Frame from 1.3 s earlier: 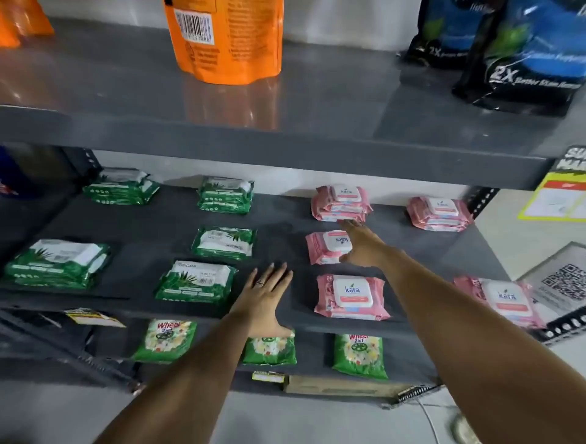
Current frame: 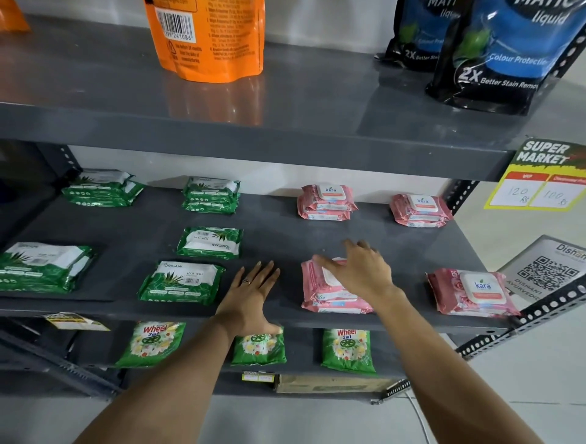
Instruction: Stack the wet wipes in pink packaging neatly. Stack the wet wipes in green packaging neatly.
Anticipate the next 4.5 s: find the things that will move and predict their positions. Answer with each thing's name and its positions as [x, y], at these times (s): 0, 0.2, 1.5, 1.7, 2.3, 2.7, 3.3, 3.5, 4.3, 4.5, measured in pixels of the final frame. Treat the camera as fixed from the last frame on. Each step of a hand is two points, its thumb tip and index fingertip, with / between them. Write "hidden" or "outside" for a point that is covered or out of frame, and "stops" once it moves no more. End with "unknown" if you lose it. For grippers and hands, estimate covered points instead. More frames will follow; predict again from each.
green wet wipes pack: [211, 243] [211, 243] [211, 243] [211, 243] [211, 243] [211, 243] [211, 243] [211, 242] [168, 272] [172, 273]
left hand: [284, 327]/[277, 265] [283, 327]/[277, 265] [284, 328]/[278, 266] [284, 328]/[278, 266] [284, 326]/[277, 265] [255, 315]/[246, 262] [144, 324]/[145, 254] [143, 323]/[139, 252] stops
right hand: [316, 256]/[342, 244] [325, 269]/[336, 258] [339, 292]/[335, 259] [341, 296]/[331, 261] [341, 296]/[332, 261] [311, 253]/[314, 229] [218, 252]/[221, 219] [212, 259]/[220, 225] [142, 275]/[166, 254] [167, 284]/[162, 266]

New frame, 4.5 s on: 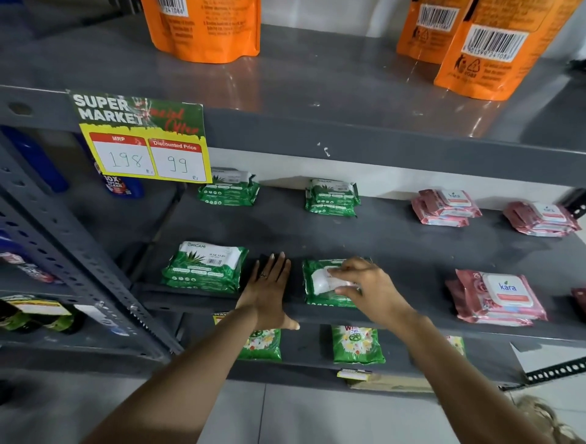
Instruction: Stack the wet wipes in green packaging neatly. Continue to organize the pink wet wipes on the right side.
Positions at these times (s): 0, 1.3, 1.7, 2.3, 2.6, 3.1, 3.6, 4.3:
right hand: [339, 290]/[330, 271] [346, 291]/[334, 266] [350, 294]/[338, 261] [342, 295]/[337, 261] [341, 298]/[335, 263] [367, 286]/[369, 247] [481, 323]/[488, 280] [491, 318]/[490, 282]

